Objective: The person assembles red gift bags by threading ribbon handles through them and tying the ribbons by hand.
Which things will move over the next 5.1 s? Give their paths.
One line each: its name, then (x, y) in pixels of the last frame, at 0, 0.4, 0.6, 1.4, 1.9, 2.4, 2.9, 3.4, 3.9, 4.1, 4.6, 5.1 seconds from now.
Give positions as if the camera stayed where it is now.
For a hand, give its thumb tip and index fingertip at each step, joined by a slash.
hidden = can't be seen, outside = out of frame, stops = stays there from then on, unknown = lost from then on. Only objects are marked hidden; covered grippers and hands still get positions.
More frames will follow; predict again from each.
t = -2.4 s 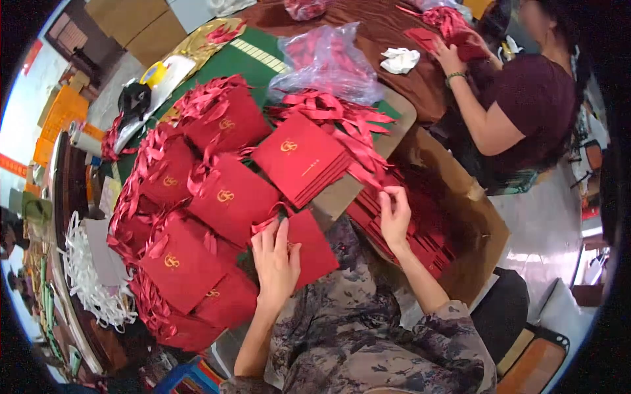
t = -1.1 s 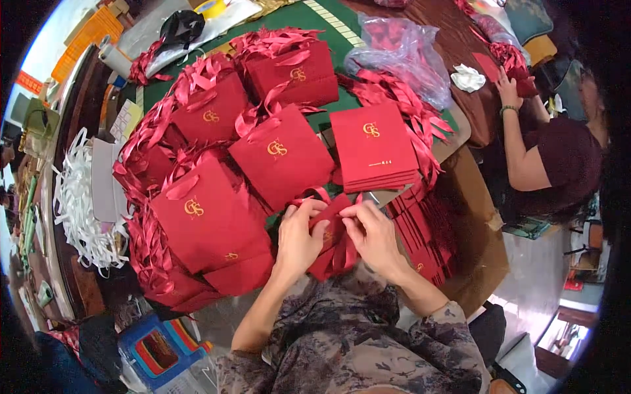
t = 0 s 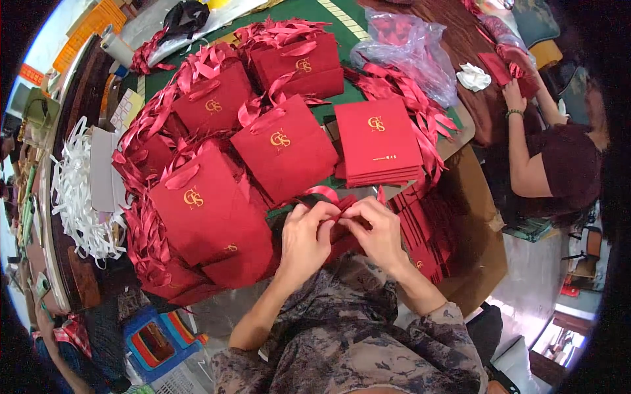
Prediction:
red paper gift bag: (339, 232) (347, 240) (358, 243) (347, 237) (341, 236) (342, 241) (328, 244) (343, 230) (345, 228) (347, 229) (353, 220) (349, 223)
red satin ribbon: (345, 215) (365, 249) (366, 251) (373, 248) (365, 242) (355, 263) (352, 258) (342, 220) (345, 216) stops
left hand: (328, 220)/(332, 211) (338, 228)/(341, 221) (343, 235)/(348, 232) (340, 226)/(334, 223) (334, 220)/(329, 216) (332, 218)/(335, 211) (312, 238)/(309, 223) (323, 229)/(320, 222) (315, 221)/(314, 217) (319, 222)/(317, 219) (324, 231)/(326, 224) (321, 239)/(324, 228)
right hand: (344, 220)/(350, 211) (353, 219)/(355, 213) (354, 218)/(349, 214) (391, 182)/(385, 178) (396, 218)/(407, 227) (373, 233)/(372, 220) (343, 224)/(343, 208) (340, 229)/(342, 222) (341, 229)/(342, 222) (339, 232)/(339, 225) (336, 234)/(343, 228) (338, 238)/(343, 232)

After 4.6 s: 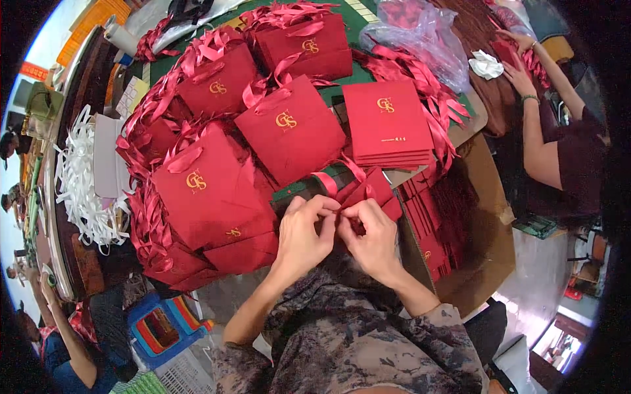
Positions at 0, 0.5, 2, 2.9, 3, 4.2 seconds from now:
red paper gift bag: (361, 205) (357, 209) (339, 224) (339, 231) (339, 230) (354, 220)
red satin ribbon: (359, 197) (356, 201) (336, 249) (338, 248) (338, 247) (356, 230)
left hand: (330, 216)/(333, 209) (327, 224)/(330, 213) (320, 213)/(315, 212) (321, 205)/(315, 201) (321, 204)/(315, 201) (346, 232)/(334, 195)
right hand: (343, 219)/(350, 214) (345, 224)/(350, 217) (325, 188)/(327, 187) (343, 195)/(347, 188) (344, 196)/(346, 190) (389, 183)/(387, 177)

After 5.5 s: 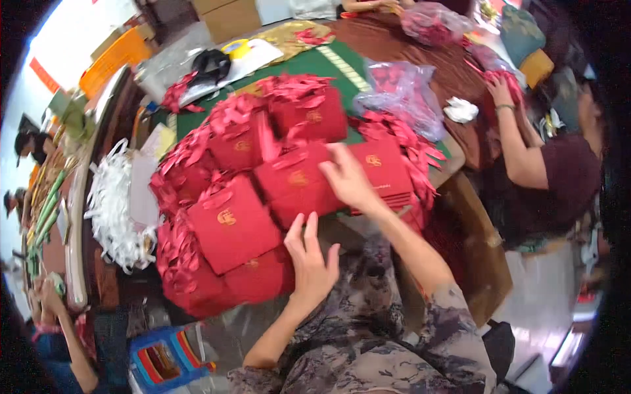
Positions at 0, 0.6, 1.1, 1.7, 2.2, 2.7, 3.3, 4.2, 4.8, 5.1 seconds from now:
red paper gift bag: (298, 178) (296, 198) stops
red satin ribbon: (281, 158) (280, 180) stops
red paper gift bag: (380, 167) (380, 167) (380, 172) (331, 254) (332, 256) (326, 270) (319, 275) (334, 264) (327, 244) (333, 249)
red satin ribbon: hidden hidden hidden (403, 209) (415, 225) (371, 241) (359, 243) (391, 228) (372, 189) (372, 189)
left hand: (330, 247)/(302, 215) (327, 253)/(315, 221) (331, 253)/(320, 224) (308, 251)/(291, 233) (321, 252)/(298, 236) (317, 257)/(298, 245) (320, 268)/(308, 256) (318, 252)/(313, 247) (307, 245)/(291, 230) (312, 247)/(298, 233)
right hand: (320, 164)/(323, 148) (384, 190)/(391, 180) (408, 190)/(416, 180) (403, 235)/(408, 229) (405, 242)/(405, 241) (365, 250)/(369, 249) (323, 265)/(326, 258) (348, 239)/(351, 233) (380, 178)/(394, 157) (374, 232)/(388, 194)

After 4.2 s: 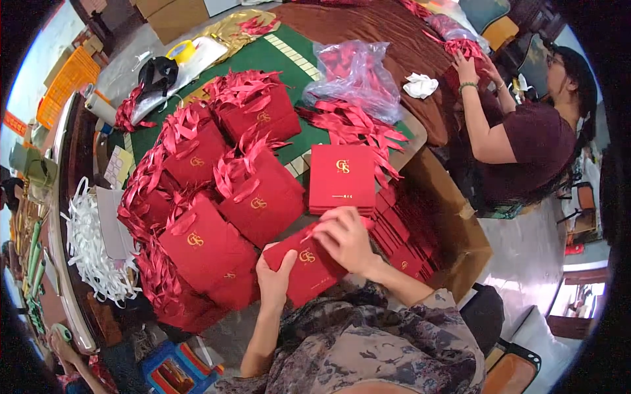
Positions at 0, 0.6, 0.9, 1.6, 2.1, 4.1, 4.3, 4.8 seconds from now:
red paper gift bag: (309, 264) (300, 243) (307, 247) (307, 250) (315, 252) (317, 270) stops
red satin ribbon: (361, 221) (337, 182) (337, 182) (337, 182) (313, 150) (320, 246) stops
stack of flat red gift bags: (342, 179) (340, 180) (346, 178) (329, 157) stops
left hand: (292, 251)/(286, 246) (281, 244)/(263, 232) (286, 247)/(270, 234) (290, 247)/(271, 230) (303, 250)/(294, 231) (298, 253)/(302, 247) (301, 257)/(307, 251) (301, 257)/(308, 249)
right hand: (320, 236)/(321, 230) (345, 169)/(357, 145) (345, 221)/(355, 183) (314, 224)/(310, 209) (320, 166)/(322, 159) (323, 249)/(323, 243) stops

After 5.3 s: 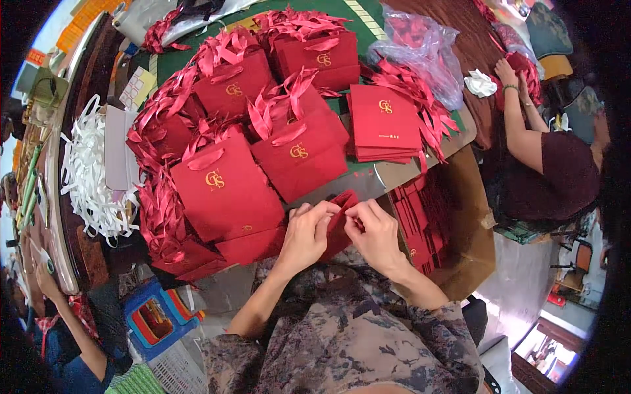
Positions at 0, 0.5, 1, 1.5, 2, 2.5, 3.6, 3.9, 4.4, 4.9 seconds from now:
red paper gift bag: (337, 229) (338, 222) (346, 225) (352, 225) (350, 240) (343, 241) (334, 230) (340, 232) (343, 224) (345, 216)
red satin ribbon: (353, 221) (352, 215) (359, 211) (361, 229) (356, 230) (344, 209) (373, 212) (343, 199) (345, 191) (353, 181)
left hand: (326, 216)/(335, 210) (330, 216)/(338, 209) (340, 222)/(340, 216) (355, 229)/(355, 226) (350, 224)/(347, 218) (342, 216)/(337, 210) (328, 196)/(322, 188) (339, 206)/(335, 197) (335, 214)/(332, 204) (325, 214)/(322, 211)
right hand: (349, 218)/(353, 214) (349, 216)/(354, 208) (359, 213)/(360, 206) (361, 220)/(361, 216) (351, 210)/(351, 210) (362, 189)/(367, 185) (422, 250)/(419, 240) (361, 216)/(355, 204) (349, 201)/(351, 193) (358, 193)/(361, 186)

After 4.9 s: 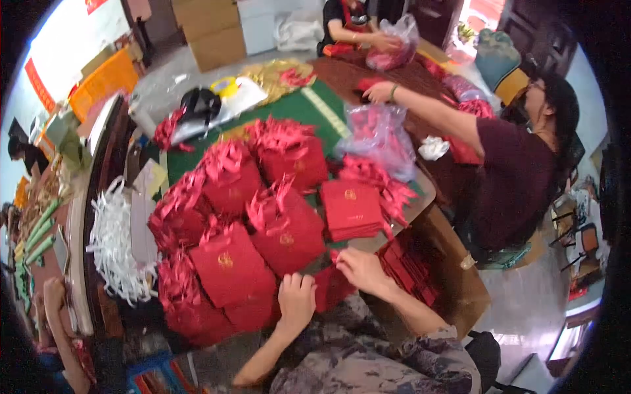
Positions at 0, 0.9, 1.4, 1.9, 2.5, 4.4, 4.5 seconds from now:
red paper gift bag: (331, 286) (332, 290) (333, 289) (335, 280) (333, 282) (327, 310) (328, 310)
red satin ribbon: (335, 257) (332, 257) (332, 254) (333, 253) (338, 254) (336, 309) (336, 309)
left hand: (315, 286)/(312, 284) (308, 277)/(307, 274) (309, 278)/(309, 275) (314, 279)/(314, 276) (318, 289)/(317, 283) (314, 296)/(309, 297) (315, 297)/(309, 297)
right hand: (340, 266)/(342, 261) (331, 280)/(331, 274) (329, 280)/(330, 276) (328, 283)/(331, 279) (328, 286)/(331, 280) (323, 287)/(323, 284) (322, 288)/(321, 285)

